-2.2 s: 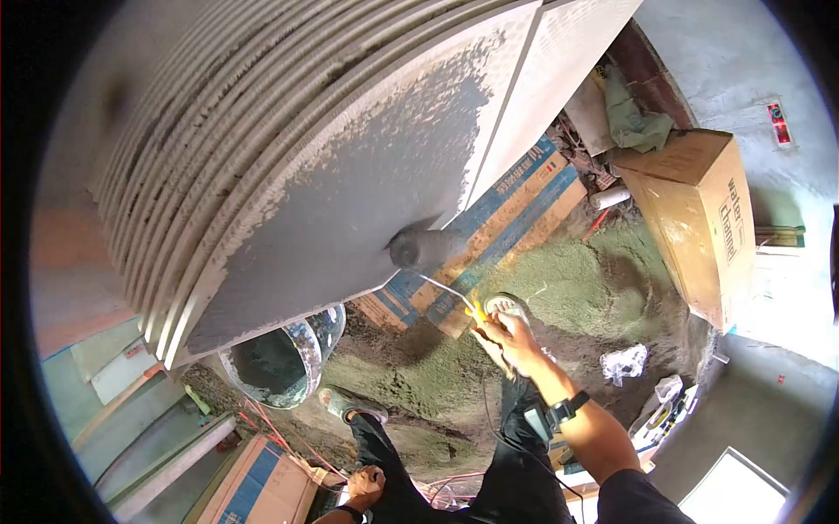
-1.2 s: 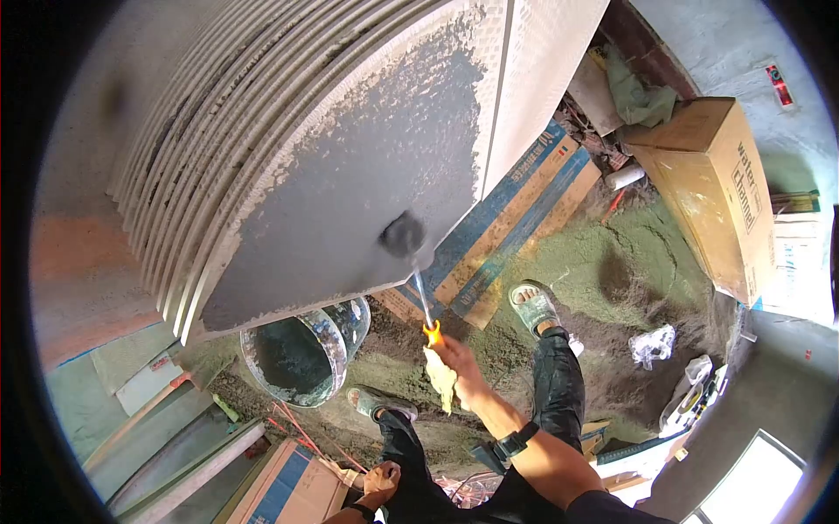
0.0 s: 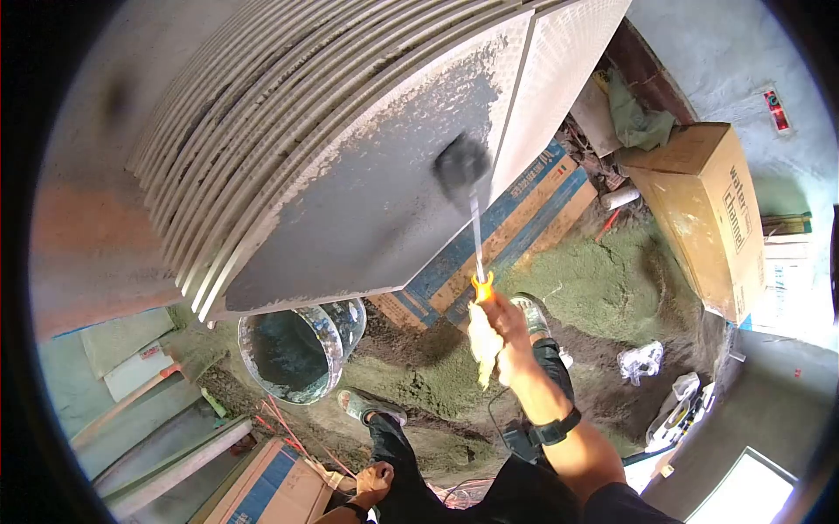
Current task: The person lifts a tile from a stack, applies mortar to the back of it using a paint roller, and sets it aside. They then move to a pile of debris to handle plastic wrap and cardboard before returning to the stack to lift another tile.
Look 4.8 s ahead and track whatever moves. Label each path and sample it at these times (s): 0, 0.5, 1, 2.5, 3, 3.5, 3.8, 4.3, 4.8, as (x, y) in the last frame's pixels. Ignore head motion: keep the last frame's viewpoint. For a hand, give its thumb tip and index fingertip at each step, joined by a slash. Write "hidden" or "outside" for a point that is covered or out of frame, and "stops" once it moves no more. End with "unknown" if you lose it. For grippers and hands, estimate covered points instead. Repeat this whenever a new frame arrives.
paint roller with yellow handle: (464, 168) (364, 249) (492, 141) (457, 139) (464, 171) (460, 206) (465, 215) (466, 229) (465, 237)
left hand: (390, 472)/(390, 472) (393, 475)/(392, 473) (393, 475)/(392, 474) (395, 472)/(394, 472) (403, 472)/(402, 472) (402, 471)/(401, 471) (402, 473)/(399, 472) (406, 469)/(405, 469) (407, 466)/(406, 467)
right hand: (487, 301)/(469, 304) (431, 382)/(419, 378) (520, 283)/(509, 299) (529, 319)/(516, 330) (573, 306)/(592, 295) (544, 295)/(556, 286) (531, 287)/(541, 280) (519, 281)/(525, 275) (505, 275)/(511, 272)

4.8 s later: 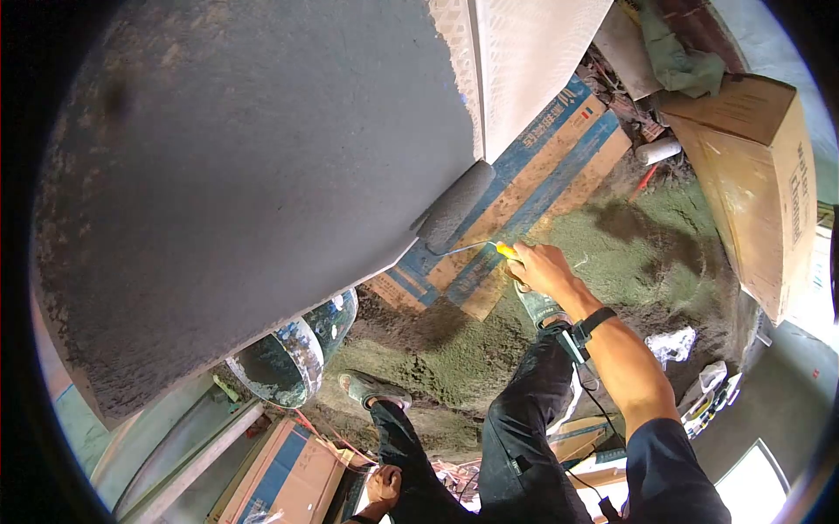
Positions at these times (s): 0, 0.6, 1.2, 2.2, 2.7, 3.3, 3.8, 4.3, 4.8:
paint roller with yellow handle: (455, 211) (460, 209) (443, 208) (215, 179) hidden outside (259, 466) (275, 363) (281, 346)
left hand: (398, 474)/(398, 473) (387, 472)/(386, 470) (376, 474)/(377, 472) (314, 477)/(304, 457) (289, 470)/(283, 452) (330, 462)/(330, 448) (377, 504)/(371, 489) (358, 501)/(359, 494) (334, 497)/(337, 491)
right hand: (511, 263)/(519, 257) (506, 252)/(511, 245) (512, 293)/(523, 277) (548, 496)/(592, 460) unknown

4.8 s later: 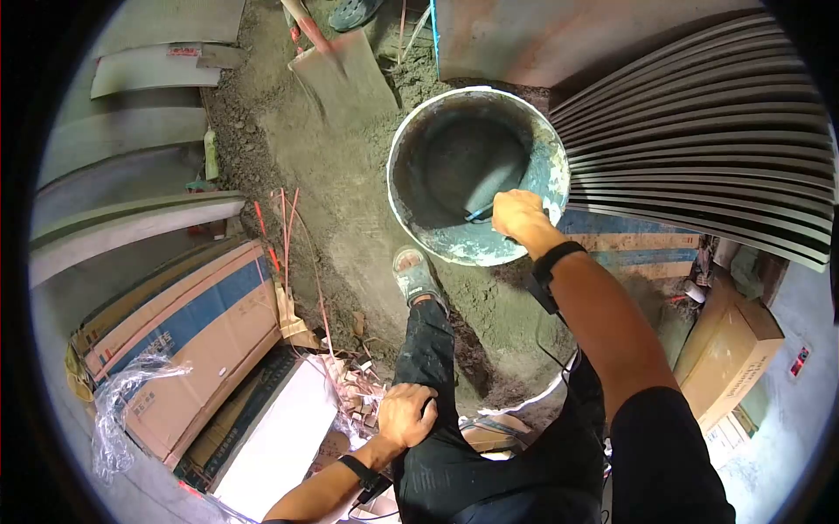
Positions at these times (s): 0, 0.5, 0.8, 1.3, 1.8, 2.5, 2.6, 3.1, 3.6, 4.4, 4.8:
paint roller with yellow handle: (490, 187) (497, 188) (473, 181) (467, 178) (498, 191) (505, 216) (495, 216) (496, 218) (488, 234) (549, 328) (688, 434)
left hand: (433, 405)/(433, 396) (439, 403)/(436, 395) (438, 401)/(438, 394) (436, 399)/(434, 392) (449, 404)/(445, 397) (459, 413)/(454, 406) (459, 415)/(454, 408) (459, 416)/(454, 408) (463, 417)/(460, 412) (464, 405)/(453, 387) (439, 414)/(424, 399)
right hand: (499, 215)/(500, 213) (503, 214)/(503, 214) (485, 209)/(487, 203) (481, 203)/(483, 206) (522, 244)/(523, 250) (528, 277)/(529, 287) (530, 288)/(529, 294) (528, 295)/(529, 287) (535, 320)/(537, 303) (605, 420)/(606, 397) (690, 465)/(690, 450)

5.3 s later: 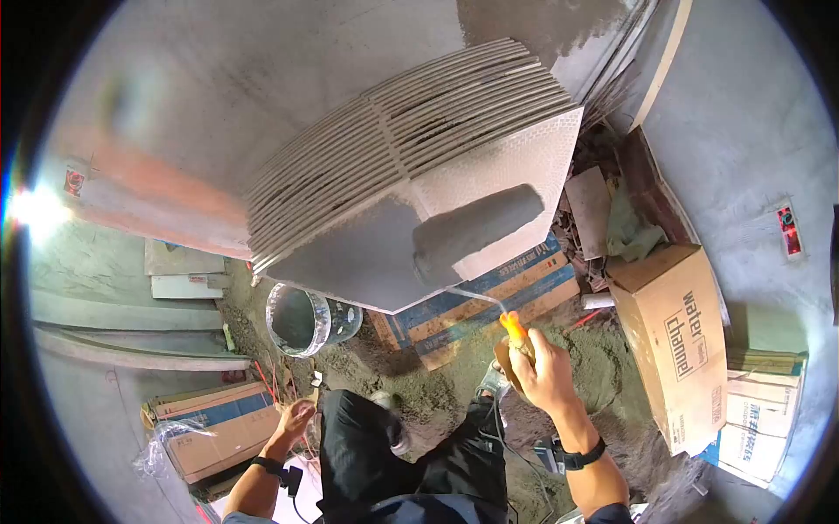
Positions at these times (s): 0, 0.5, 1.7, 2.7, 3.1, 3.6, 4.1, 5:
paint roller with yellow handle: (477, 231) (478, 186) (490, 195) (538, 153) (548, 168) (543, 218) (533, 246) (559, 175)
left hand: (315, 409)/(316, 406) (388, 391)/(386, 388) (379, 370)/(380, 369) (408, 351)/(409, 350) (425, 349)/(425, 348) (445, 351)/(441, 342) (445, 329)/(445, 318) (450, 351)/(442, 353)
right hand: (514, 351)/(524, 344) (501, 287)/(511, 276) (511, 280)/(523, 270) (579, 235)/(588, 225) (578, 237)/(586, 233) (556, 265)/(563, 266) (539, 279)/(544, 278) (578, 248)/(584, 246)

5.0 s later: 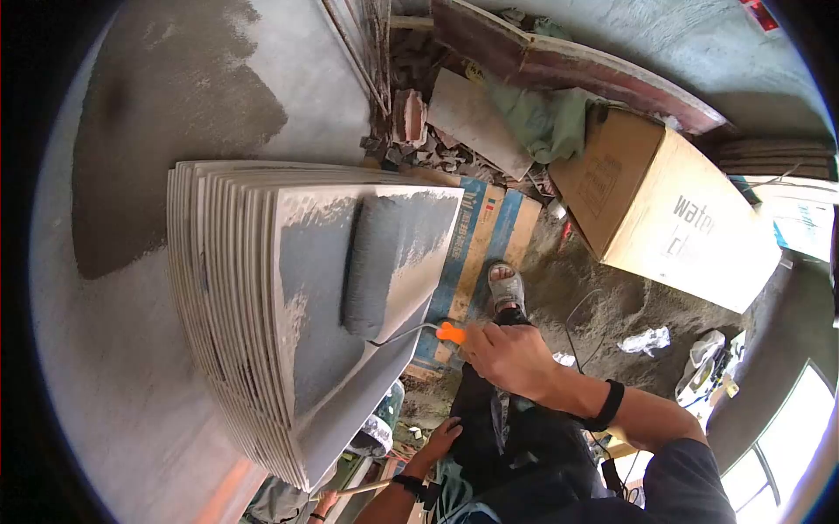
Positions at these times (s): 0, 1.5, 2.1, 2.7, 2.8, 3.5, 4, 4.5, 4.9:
paint roller with yellow handle: (372, 270) (445, 255) (339, 372) (381, 337) (402, 317) (432, 286) (358, 354) (397, 327) (362, 357)
left hand: (461, 427)/(459, 421) (462, 413)/(458, 396) (451, 445)/(447, 429) (477, 448)/(477, 429) (478, 445)/(477, 424) (469, 425)/(470, 414) (488, 443)/(487, 427) (465, 445)/(460, 430) (467, 442)/(462, 427)
right hand: (475, 351)/(480, 340) (479, 292)/(482, 286) (434, 440)/(440, 432) (442, 389)/(452, 381) (457, 363)/(460, 354) (464, 322)/(470, 317) (439, 414)/(448, 409) (447, 370)/(454, 364) (438, 414)/(445, 406)

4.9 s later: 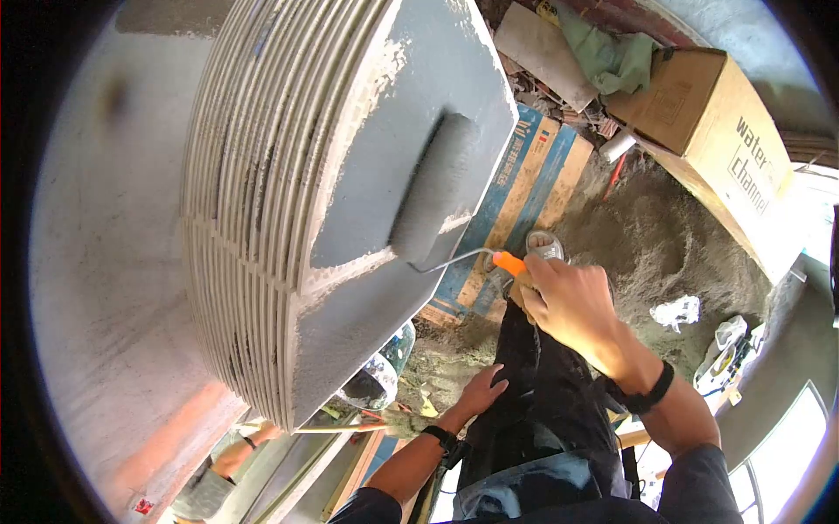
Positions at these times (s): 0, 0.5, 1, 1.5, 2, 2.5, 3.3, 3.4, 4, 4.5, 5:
paint roller with yellow handle: (434, 191) (473, 195) (490, 189) (476, 165) (501, 160) (500, 115) (514, 125) (516, 127) (509, 99) (493, 94) (409, 47)
left hand: (507, 383)/(499, 366) (497, 388)/(489, 372) (513, 368)/(512, 348) (517, 364)/(518, 349) (510, 332)/(510, 316) (526, 327)/(521, 315) (521, 316)/(517, 299) (519, 312)/(515, 297) (530, 331)/(521, 314) (518, 351)/(508, 335) (508, 363)/(498, 347)
right hand: (528, 288)/(539, 275) (517, 258)/(526, 251) (518, 230)/(521, 228) (534, 237)/(543, 228) (532, 199)/(534, 197) (564, 186)/(572, 183) (554, 174)/(561, 166) (552, 172)/(556, 165) (568, 167)/(575, 155) (574, 175)/(581, 165) (621, 232)/(632, 191)

